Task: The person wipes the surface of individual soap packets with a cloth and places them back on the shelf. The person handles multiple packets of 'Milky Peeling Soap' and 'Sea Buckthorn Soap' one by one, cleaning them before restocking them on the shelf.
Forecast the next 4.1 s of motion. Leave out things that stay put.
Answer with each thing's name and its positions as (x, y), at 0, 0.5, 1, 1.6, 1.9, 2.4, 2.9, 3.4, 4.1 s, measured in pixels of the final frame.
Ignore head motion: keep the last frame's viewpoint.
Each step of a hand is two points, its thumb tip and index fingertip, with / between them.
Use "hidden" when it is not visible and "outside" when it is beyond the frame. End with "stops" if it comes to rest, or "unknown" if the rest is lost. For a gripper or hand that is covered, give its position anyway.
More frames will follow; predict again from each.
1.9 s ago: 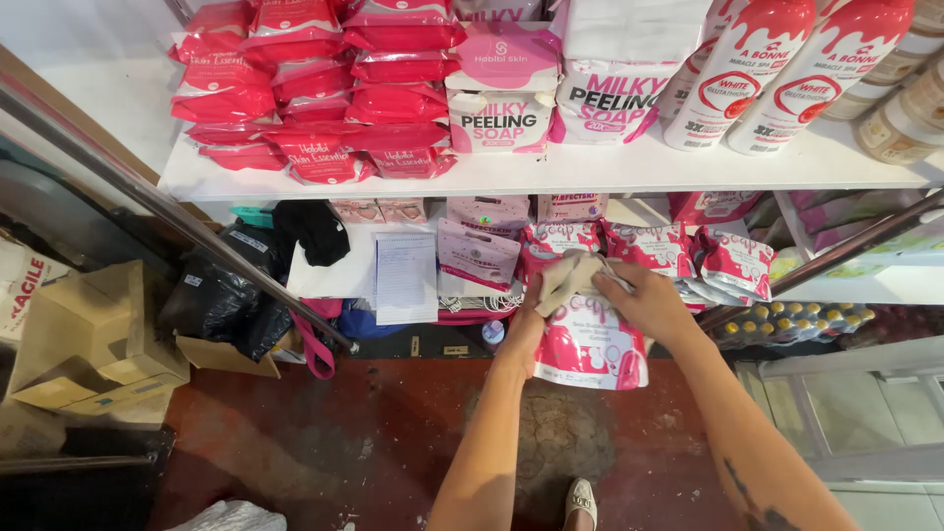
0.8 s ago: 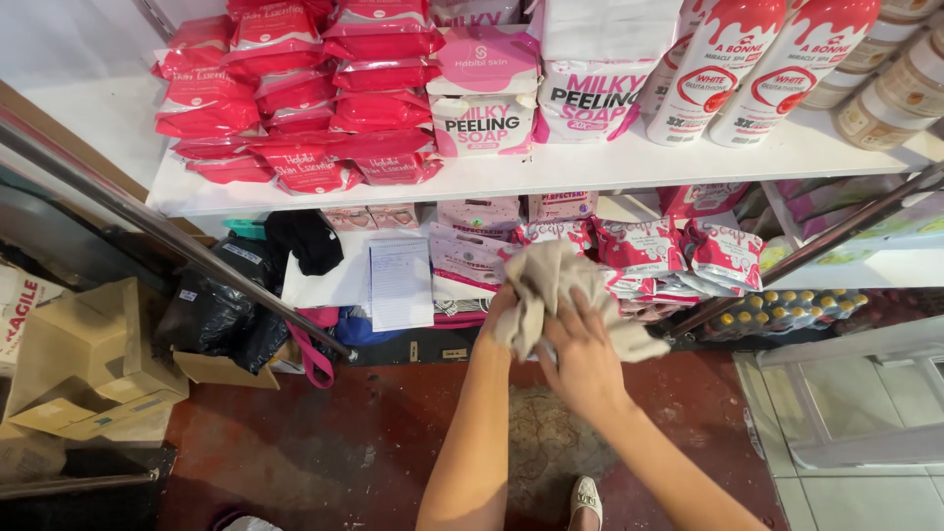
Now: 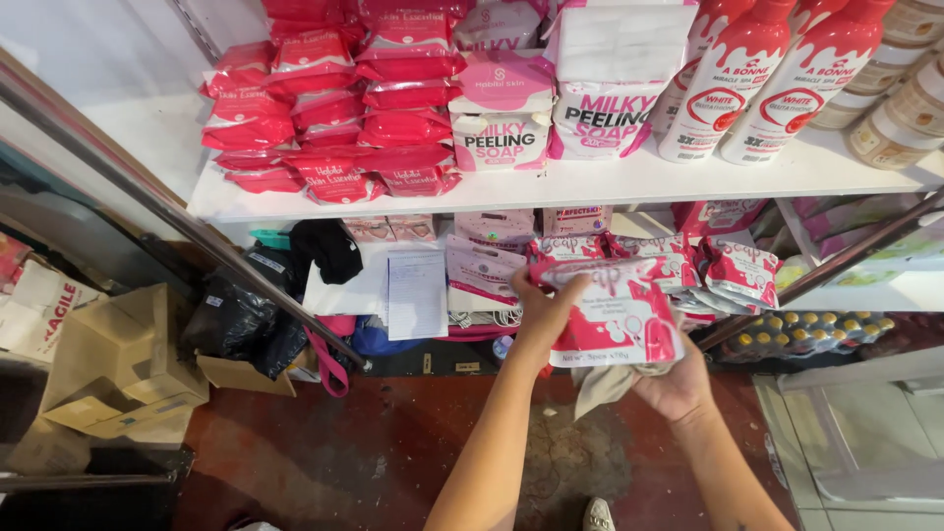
beige cleaning cloth: (612, 383) (569, 301) (576, 255) (593, 226) (588, 308) (640, 253) (696, 82) outside outside
pink and white soap pouch: (612, 311) (549, 273) (529, 283) (567, 285) (554, 256) (595, 178) outside outside outside
left hand: (581, 277)/(537, 266) (532, 282)/(581, 259) (502, 272)/(563, 256) (541, 261)/(600, 247) (526, 227)/(521, 247) (544, 135)/(500, 113) (608, 6)/outside outside outside
right hand: (668, 315)/(626, 312) (526, 354)/(543, 321) (561, 298)/(580, 298) (578, 253)/(590, 256) (596, 292)/(580, 292) (676, 203)/(643, 197) (768, 1)/outside outside outside

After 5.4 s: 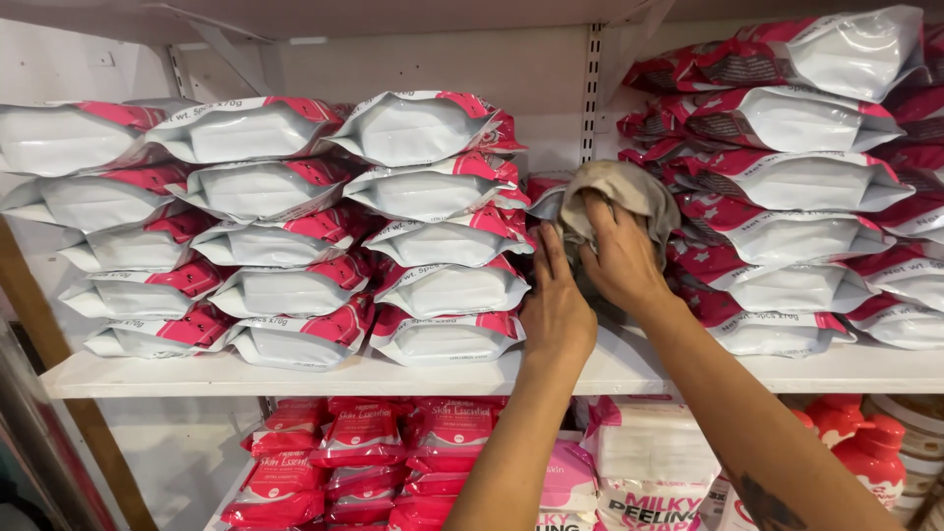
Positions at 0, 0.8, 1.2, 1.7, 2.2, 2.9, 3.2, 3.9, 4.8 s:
beige cleaning cloth: (622, 204) (616, 196) (853, 282) outside outside outside outside outside outside
pink and white soap pouch: (549, 196) (540, 193) (593, 214) hidden hidden hidden hidden hidden hidden
left hand: (573, 298)/(538, 224) (556, 284)/(532, 222) (625, 283)/(637, 241) outside outside outside outside outside outside
right hand: (583, 251)/(582, 195) (589, 250)/(591, 210) (859, 322)/(916, 260) outside outside outside outside outside outside

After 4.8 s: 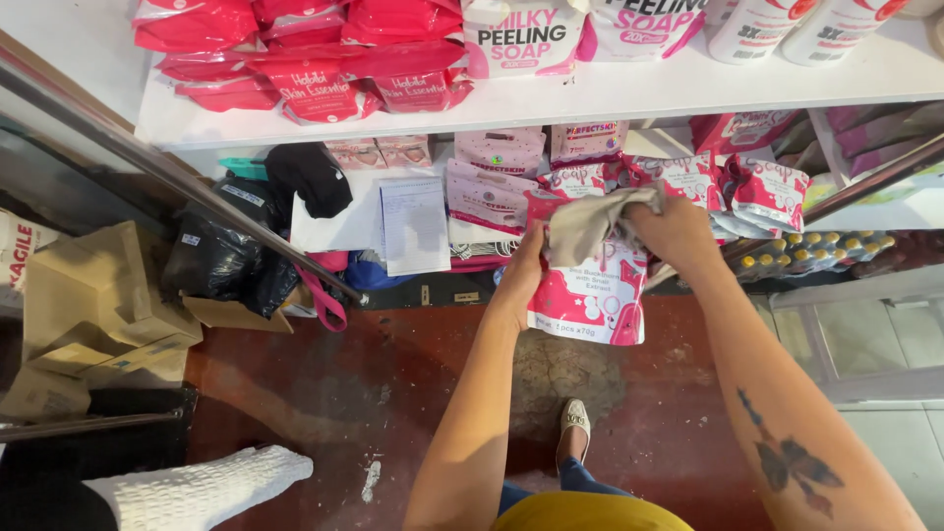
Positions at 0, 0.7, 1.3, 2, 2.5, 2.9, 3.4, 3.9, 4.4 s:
beige cleaning cloth: (593, 221) (581, 222) (619, 216) (604, 189) (589, 218) (659, 229) (685, 228) (551, 216) (548, 181)
pink and white soap pouch: (587, 283) (564, 265) (573, 253) (570, 251) (558, 202) (588, 238) (593, 232) (569, 208) (553, 233)
left hand: (536, 221)/(562, 227) (557, 223)/(564, 211) (522, 203)/(549, 212) (521, 206)/(548, 212) (525, 194)/(578, 208) (531, 187)/(560, 199) (558, 203)/(528, 182) (521, 207)/(583, 197) (503, 213)/(589, 219)
right hand: (631, 210)/(647, 226) (574, 242)/(581, 216) (650, 215)/(658, 206) (610, 191)/(622, 210) (546, 268)/(574, 217) (661, 230)/(629, 232) (634, 225)/(621, 225) (485, 264)/(516, 206) (594, 177)/(608, 182)

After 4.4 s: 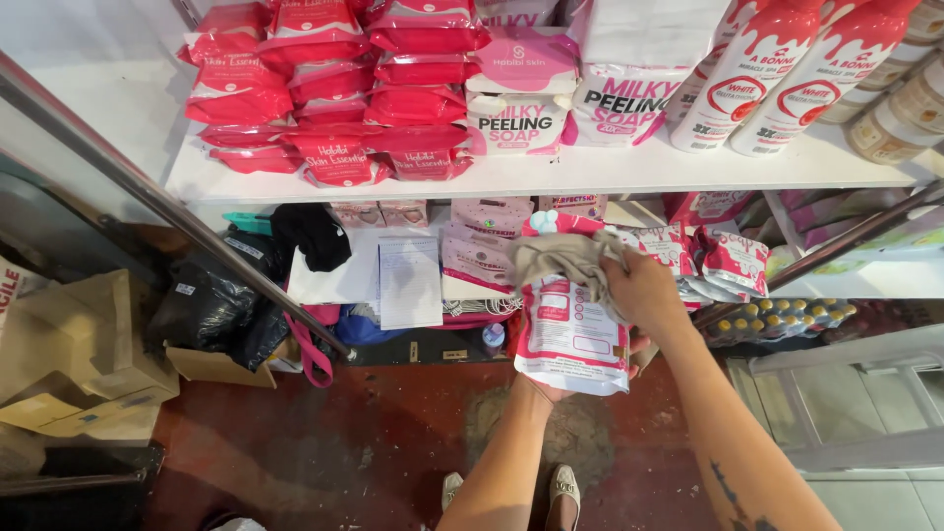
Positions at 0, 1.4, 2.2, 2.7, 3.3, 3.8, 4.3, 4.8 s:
beige cleaning cloth: (563, 261) (595, 327) (622, 229) (644, 165) outside outside outside outside
pink and white soap pouch: (572, 313) (596, 250) (628, 96) outside outside outside outside outside
left hand: (522, 291)/(606, 300) (549, 200)/(526, 207) (558, 95)/(519, 19) (618, 130)/outside outside outside outside outside
right hand: (608, 260)/(620, 264) (587, 290)/(607, 253) (683, 170)/(660, 130) (729, 76)/(703, 36) outside outside outside outside

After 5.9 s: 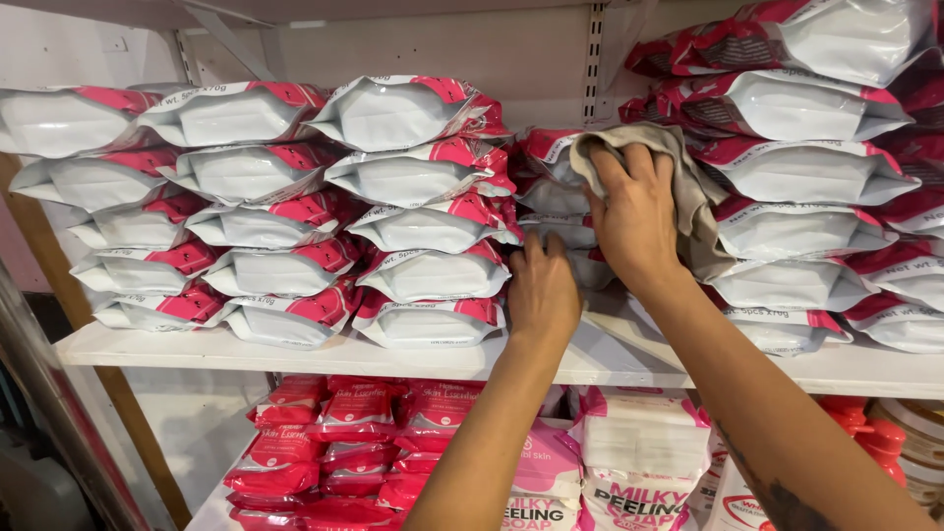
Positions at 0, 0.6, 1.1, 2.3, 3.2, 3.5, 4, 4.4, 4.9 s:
beige cleaning cloth: (664, 180) (646, 171) (651, 188) outside outside outside outside outside outside
pink and white soap pouch: (558, 153) (540, 150) (575, 146) hidden hidden hidden hidden hidden hidden
left hand: (560, 273)/(551, 232) (565, 273)/(564, 212) (578, 247)/(571, 203) (467, 501)/(470, 473) outside outside outside outside outside
right hand: (594, 192)/(593, 143) (584, 189)/(573, 146) (609, 252)/(607, 183) outside outside outside outside outside outside

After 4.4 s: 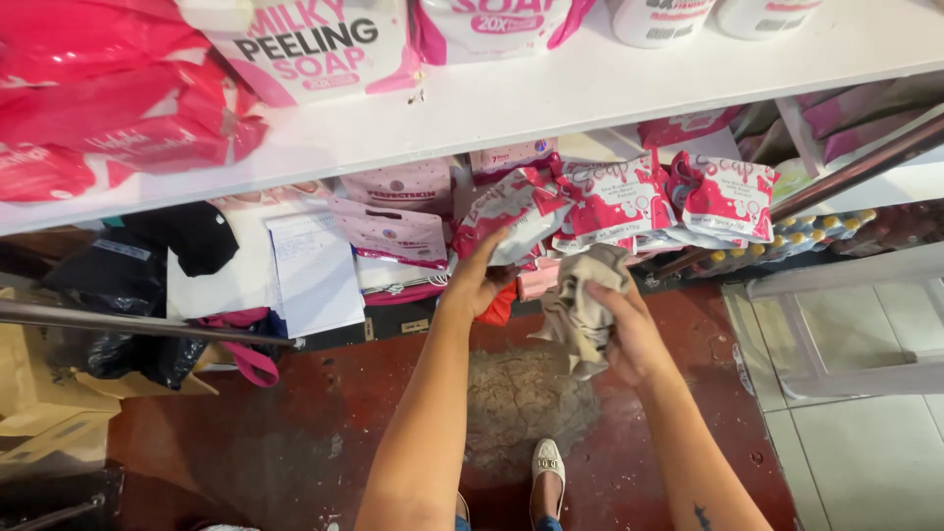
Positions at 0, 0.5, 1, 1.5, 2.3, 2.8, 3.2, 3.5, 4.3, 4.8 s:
beige cleaning cloth: (584, 307) (533, 390) (497, 440) (399, 330) (515, 271) (392, 306) (436, 325) (427, 310) (501, 321) (370, 322)
pink and white soap pouch: (513, 215) (496, 299) (432, 362) (399, 344) (444, 354) (444, 357) (427, 334) (416, 327) (434, 319) (385, 341)
left hand: (500, 231)/(507, 244) (460, 330)/(464, 309) (363, 302)/(421, 309) (337, 273)/(414, 272) (372, 297)/(426, 301) (382, 289)/(430, 281) (362, 264)/(425, 273) (348, 277)/(437, 277) (380, 277)/(378, 249) (309, 331)/(366, 290)
right hand: (591, 287)/(592, 259) (543, 331)/(549, 289) (476, 387)/(483, 342) (351, 387)/(383, 337) (511, 256)/(533, 269) (399, 315)/(428, 278) (414, 340)/(451, 293) (369, 376)/(422, 295) (482, 323)/(492, 289) (304, 371)/(319, 285)

